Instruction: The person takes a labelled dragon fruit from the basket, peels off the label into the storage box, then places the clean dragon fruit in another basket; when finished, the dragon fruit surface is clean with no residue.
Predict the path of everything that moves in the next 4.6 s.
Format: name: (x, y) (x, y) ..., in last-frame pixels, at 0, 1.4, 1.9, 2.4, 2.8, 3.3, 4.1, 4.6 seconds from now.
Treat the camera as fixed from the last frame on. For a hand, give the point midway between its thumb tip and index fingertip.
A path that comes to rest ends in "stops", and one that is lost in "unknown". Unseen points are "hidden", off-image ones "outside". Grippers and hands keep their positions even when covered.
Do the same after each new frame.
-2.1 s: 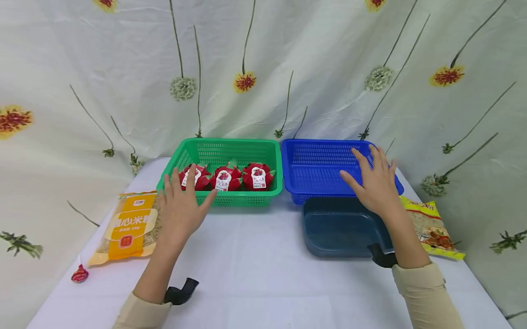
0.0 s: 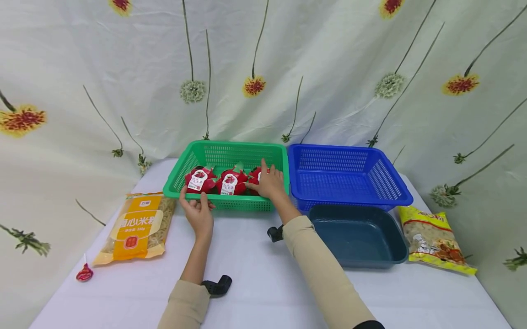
red dragon fruit: (258, 179) (257, 178) (257, 179) (257, 178) (259, 174) (263, 159) (267, 251) (258, 259)
white fruit label sticker: (260, 177) hidden hidden hidden hidden (268, 163) (283, 256) (269, 259)
right hand: (244, 170) (244, 172) (243, 174) (243, 174) (246, 169) (251, 155) (256, 250) (242, 259)

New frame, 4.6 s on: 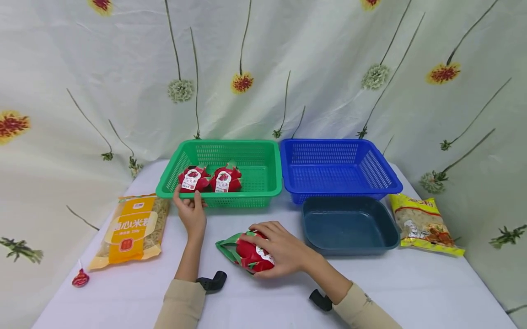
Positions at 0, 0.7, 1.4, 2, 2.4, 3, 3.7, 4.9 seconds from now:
red dragon fruit: (253, 253) (252, 245) (254, 241) (257, 234) (257, 234) (255, 239) (253, 240) (253, 236)
white fruit label sticker: (264, 253) (261, 247) (265, 243) (270, 233) stops
left hand: (179, 188) (178, 188) (179, 188) (179, 187) (171, 193) (242, 232) (246, 239) (244, 239)
right hand: (238, 255) (237, 250) (254, 237) (257, 233) (257, 235) (254, 238) (259, 229) (268, 228)

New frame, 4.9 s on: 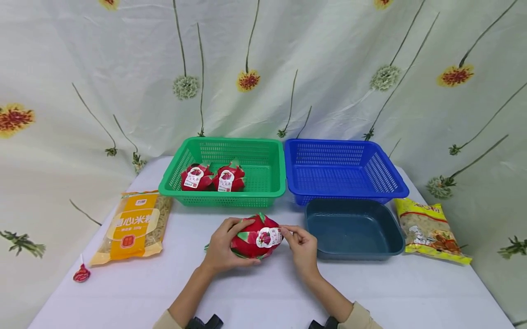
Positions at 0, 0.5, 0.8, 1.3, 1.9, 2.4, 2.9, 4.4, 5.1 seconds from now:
white fruit label sticker: (269, 238) (268, 236) (266, 237) (305, 228) (350, 235) (343, 230) stops
right hand: (271, 229) (269, 231) (267, 236) (311, 223) (343, 223) (332, 225) (330, 228) (382, 177) (379, 186)

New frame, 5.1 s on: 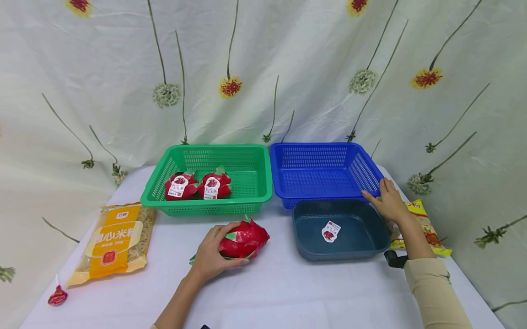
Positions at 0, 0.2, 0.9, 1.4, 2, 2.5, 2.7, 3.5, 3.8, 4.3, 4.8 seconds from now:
red dragon fruit: (244, 240) (249, 240) (311, 146) (318, 148) (313, 174) (317, 178) (317, 178) (339, 172) stops
left hand: (234, 241) (240, 240) (297, 145) (307, 143) (305, 165) (308, 176) (307, 176) (329, 173) (326, 170) (285, 146) (140, 194)

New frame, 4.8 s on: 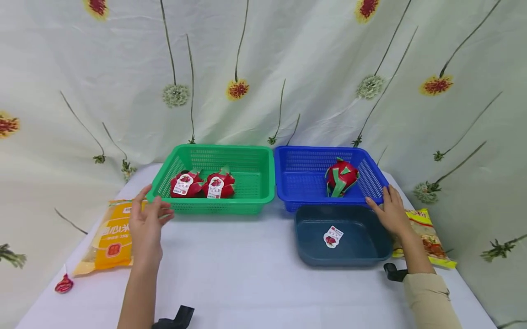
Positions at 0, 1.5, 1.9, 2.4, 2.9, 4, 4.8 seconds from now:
red dragon fruit: (219, 186) (217, 186) (217, 185) (219, 185) (224, 174) (265, 260) (256, 247)
white fruit label sticker: (215, 188) (215, 189) (216, 188) (217, 188) (223, 175) (278, 263) (269, 248)
left hand: (146, 189) (168, 196) stops
right hand: (365, 192) (209, 171) (203, 176) (202, 179) (211, 164) (249, 259) (243, 242)

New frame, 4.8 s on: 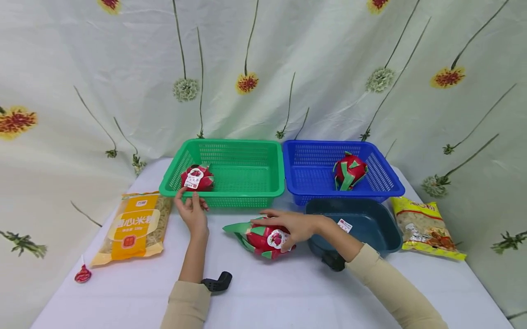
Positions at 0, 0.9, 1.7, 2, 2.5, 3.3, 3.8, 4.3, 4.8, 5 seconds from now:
red dragon fruit: (268, 239) (264, 236) (258, 240) (258, 240) (257, 235) (260, 235) (262, 234) (261, 231) stops
white fruit label sticker: (280, 240) (273, 241) (270, 241) (270, 241) (268, 236) (271, 237) (270, 237) (319, 231) (356, 229) (354, 233)
left hand: (181, 189) (180, 189) (248, 233) stops
right hand: (255, 235) (263, 233) (260, 237) (260, 236) (270, 230) (272, 228) (270, 233) (325, 217) (346, 215) (341, 221)

